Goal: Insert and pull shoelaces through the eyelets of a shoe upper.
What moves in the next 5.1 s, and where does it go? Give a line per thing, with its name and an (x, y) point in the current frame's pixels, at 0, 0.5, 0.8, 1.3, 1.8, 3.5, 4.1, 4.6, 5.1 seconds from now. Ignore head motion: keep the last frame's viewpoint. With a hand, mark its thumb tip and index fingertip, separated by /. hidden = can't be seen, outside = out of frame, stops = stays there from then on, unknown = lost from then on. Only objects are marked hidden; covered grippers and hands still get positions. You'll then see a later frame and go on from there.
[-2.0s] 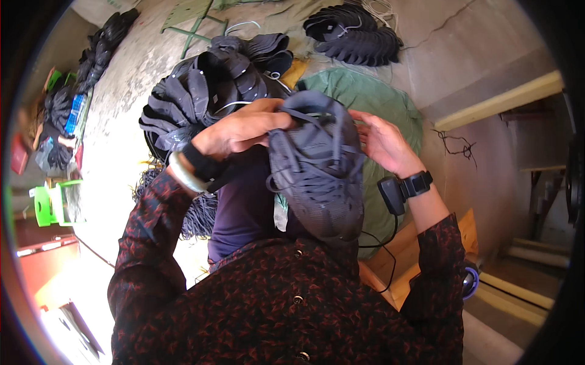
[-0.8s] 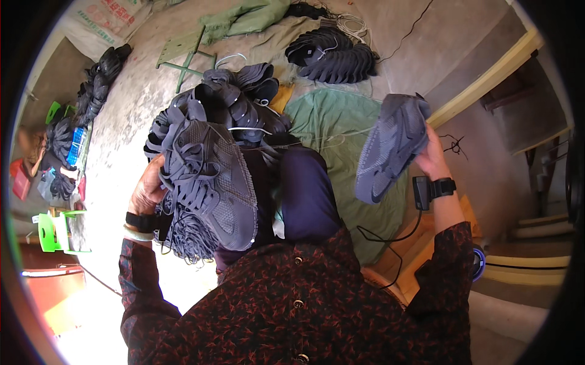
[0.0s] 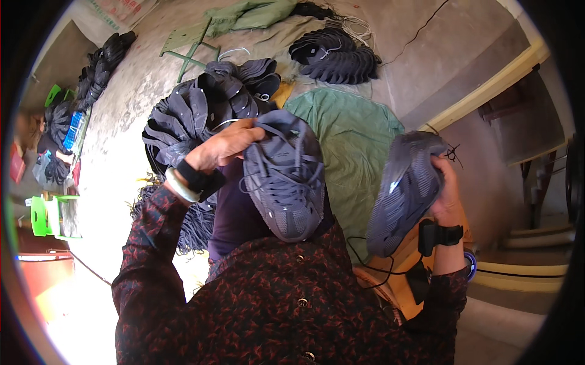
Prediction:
laced grey shoe upper stack: (285, 175) (274, 186) hidden hidden hidden hidden hidden hidden hidden
grey Reebok shoe upper: (405, 192) (317, 180) (311, 176) (303, 176) (302, 181) (302, 178) (310, 175) (314, 172) (307, 168)
left hand: (263, 130)/(270, 130) (295, 134)/(305, 133) (288, 137)/(303, 139) (289, 122)/(306, 138) (283, 137)/(278, 140) (293, 128)/(297, 133) (212, 226)/(207, 228) (213, 213)/(207, 208) (201, 216)/(200, 217)
right hand: (434, 155)/(421, 146) (361, 138)/(354, 126) (342, 127)/(340, 118) (329, 123)/(318, 118) (322, 130)/(313, 127) (302, 184)/(315, 133) (326, 174)/(332, 145) (333, 171)/(337, 149) (325, 166)/(329, 146)

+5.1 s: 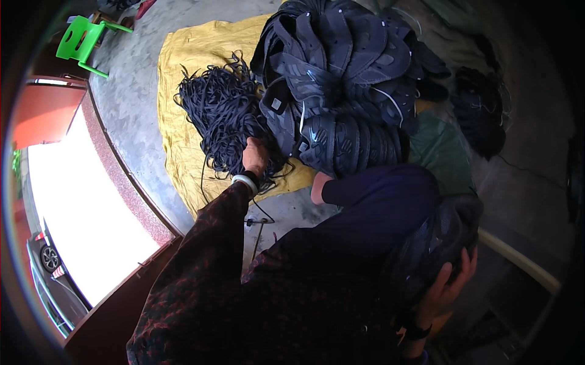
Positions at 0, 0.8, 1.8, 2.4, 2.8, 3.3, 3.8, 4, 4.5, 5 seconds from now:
grey Reebok shoe upper: (437, 246) (437, 256) (437, 256) (437, 256) (437, 256) (437, 256) (437, 256) (433, 253) (428, 247) (424, 240)
flat dark grey shoelace: hidden (371, 235) (396, 266) (380, 256) (380, 264) (407, 271) (413, 274) stops
left hand: (263, 143)/(259, 142) (406, 297)/(411, 290) (332, 253)/(331, 253) (221, 307)/(199, 235) unknown
right hand: (451, 265)/(464, 249) (436, 291)/(417, 279) (502, 298)/(503, 294) (489, 307)/(488, 305) (485, 319)/(485, 317) (482, 291)/(481, 283) (429, 278)/(432, 273) (424, 276)/(429, 271) (427, 277)/(432, 276) (427, 278)/(433, 278)

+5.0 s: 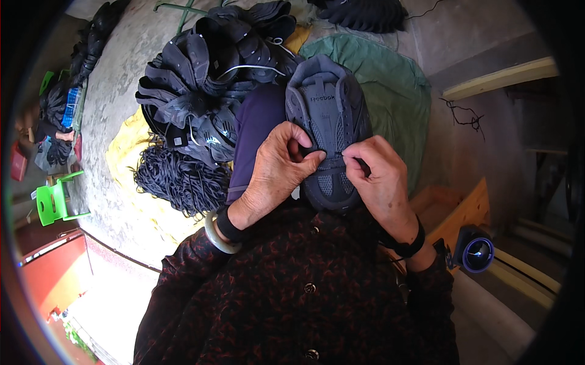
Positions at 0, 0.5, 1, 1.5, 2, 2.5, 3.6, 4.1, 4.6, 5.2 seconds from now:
flat dark grey shoelace: (332, 166) (330, 166) (329, 163) (331, 164) (328, 163) (329, 156) (315, 158) (346, 153) (375, 216) (317, 175)
left hand: (322, 158)/(305, 146) (322, 157)/(304, 147) (321, 155)/(306, 144) (322, 154)/(308, 144) (318, 154)/(305, 145) (320, 162)/(319, 152) (63, 232)/(64, 238) (75, 204)/(80, 223) (60, 152)/(58, 149) (239, 149)/(239, 143)
right hand: (353, 161)/(351, 154) (350, 160)/(350, 156) (342, 153)/(344, 149) (343, 153)/(346, 149) (339, 150)/(340, 146) (342, 152)/(341, 145) (543, 137)/(539, 122) unknown

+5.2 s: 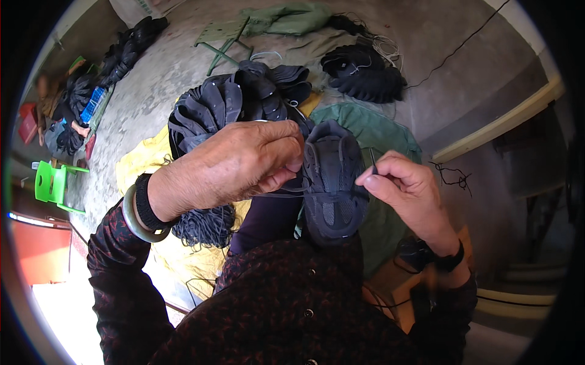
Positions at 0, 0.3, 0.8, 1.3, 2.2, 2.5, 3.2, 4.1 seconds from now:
grey Reebok shoe upper: (334, 182) (334, 182) (334, 182) (334, 182) (334, 182) (342, 180) (337, 187) (312, 209)
flat dark grey shoelace: (329, 193) (325, 185) (327, 169) (327, 166) (371, 146) (382, 170) (400, 181) (413, 139)
left hand: (283, 171)/(288, 165) (306, 168)/(309, 161) (312, 162)/(315, 154) (312, 152)/(312, 139) (317, 192)/(316, 184) (314, 189)/(321, 183) (328, 186)/(336, 179) (280, 178)/(295, 174)
right hand: (369, 180)/(363, 176) (342, 167)/(322, 171) (339, 170)/(320, 184) (333, 175)/(320, 183) (527, 60)/(512, 42) (436, 118)/(425, 126) (335, 115)/(316, 118) (331, 117)/(313, 112)

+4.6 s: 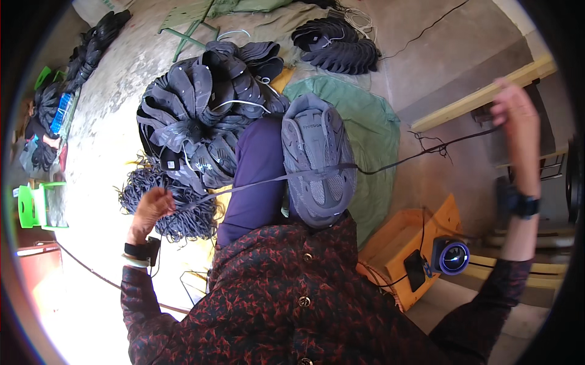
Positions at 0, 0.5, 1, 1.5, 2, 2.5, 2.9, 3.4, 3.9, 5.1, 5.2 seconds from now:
flat dark grey shoelace: (324, 171) (312, 177) (320, 177) (324, 178) (324, 181) (325, 181) (324, 181) (323, 179) (322, 180) (317, 174) (312, 175)
left hand: (184, 190)/(185, 190) (267, 165)/(273, 161) (317, 151)/(318, 150) (322, 173)/(319, 179) (324, 176)/(321, 180) (323, 175)/(318, 182) (323, 173)/(320, 178) (323, 173)/(327, 176) (323, 174)/(323, 180) (229, 73)/(231, 74) (185, 60)/(186, 59)
right hand: (548, 105)/(538, 92) (342, 163)/(343, 160) (338, 180)/(344, 182) (337, 182)/(344, 185) (333, 183)/(340, 187) (331, 184)/(337, 190) (332, 181)/(334, 188) (331, 180)/(336, 187) (332, 180)/(336, 188) stops

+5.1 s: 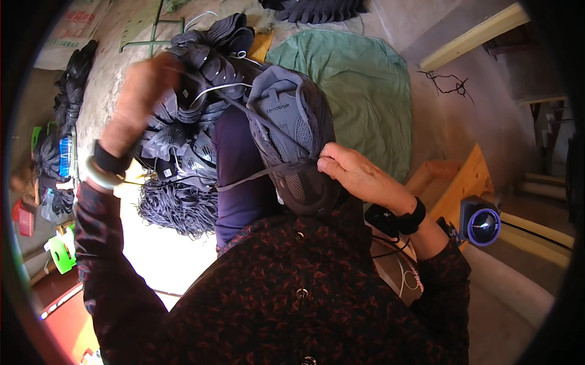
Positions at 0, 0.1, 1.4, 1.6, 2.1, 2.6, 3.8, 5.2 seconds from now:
grey Reebok shoe upper: (294, 140) (289, 141) (290, 138) (290, 138) (290, 138) (287, 136) (273, 134) (258, 140)
flat dark grey shoelace: (297, 155) (292, 157) (297, 160) (297, 160) (298, 158) (293, 157) (246, 151) (199, 204)
left hand: (162, 77)/(166, 76) (117, 83)/(119, 82) (259, 150)/(253, 150) (262, 149)/(254, 153) (265, 153)/(260, 156) (222, 150)/(221, 153) (66, 150)/(73, 154) (180, 221)/(180, 221)
right hand: (321, 161)/(327, 165) (321, 160)/(326, 166) (340, 158)/(337, 153) (345, 154)/(336, 144) (350, 134)/(348, 126) (340, 138)/(335, 132) (307, 152)/(294, 142) (205, 177)/(192, 168)

